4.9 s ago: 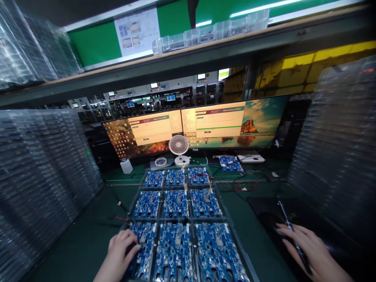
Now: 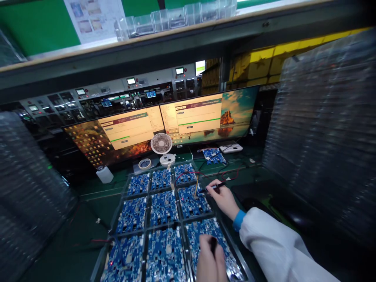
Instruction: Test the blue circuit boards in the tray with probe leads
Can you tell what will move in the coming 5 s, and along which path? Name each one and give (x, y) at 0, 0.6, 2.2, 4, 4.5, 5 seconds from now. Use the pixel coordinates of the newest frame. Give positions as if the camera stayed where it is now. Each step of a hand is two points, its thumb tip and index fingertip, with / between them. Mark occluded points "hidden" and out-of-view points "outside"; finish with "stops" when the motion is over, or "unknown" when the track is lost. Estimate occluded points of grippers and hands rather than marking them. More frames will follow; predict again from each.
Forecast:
black marker pen: (214, 187) (238, 210) (244, 211) (243, 210) (244, 210) (230, 208)
black pen cap: (213, 244) (204, 224) (228, 216) (226, 217) (228, 215) hidden
yellow-tipped probe lead: (197, 188) (197, 188) hidden hidden (204, 193) (215, 202)
red and black test lead: (189, 173) (189, 173) (189, 173) hidden (210, 192) (226, 214)
left hand: (209, 238)/(212, 238) (208, 224)/(209, 217) (177, 188)/(173, 185) unknown
right hand: (205, 184)/(207, 189) (234, 208)/(233, 210) (237, 205)/(237, 209) (236, 205)/(236, 209) (239, 204)/(238, 207) (222, 212)/(218, 208)

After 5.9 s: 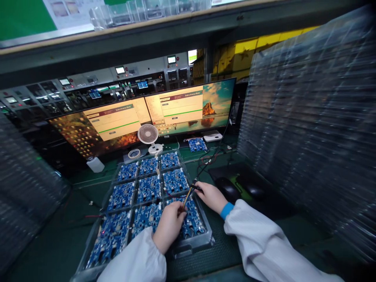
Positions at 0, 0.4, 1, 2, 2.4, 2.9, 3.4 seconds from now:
black marker pen: (197, 188) (197, 190) (197, 195) (198, 195) (199, 198) (200, 215) (203, 238)
red and black test lead: (184, 207) (184, 208) (186, 205) (173, 176) (165, 181) (173, 187) (173, 185)
left hand: (184, 213)/(187, 213) (185, 213)/(188, 212) (185, 213)/(189, 206) (159, 186)/(163, 186) (149, 195)/(156, 194) (165, 200)/(169, 196) (164, 202)/(169, 197)
right hand: (192, 191)/(194, 187) (192, 192)/(193, 189) (192, 195)/(192, 191) (198, 194)/(193, 193) (204, 198)/(193, 197) unknown

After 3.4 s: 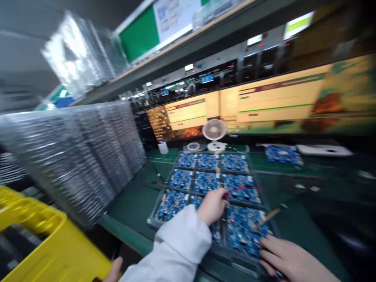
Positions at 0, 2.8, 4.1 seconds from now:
black marker pen: (277, 273) hidden (183, 196)
left hand: (224, 202)/(230, 200) (186, 224)/(188, 221) (176, 221)/(179, 215)

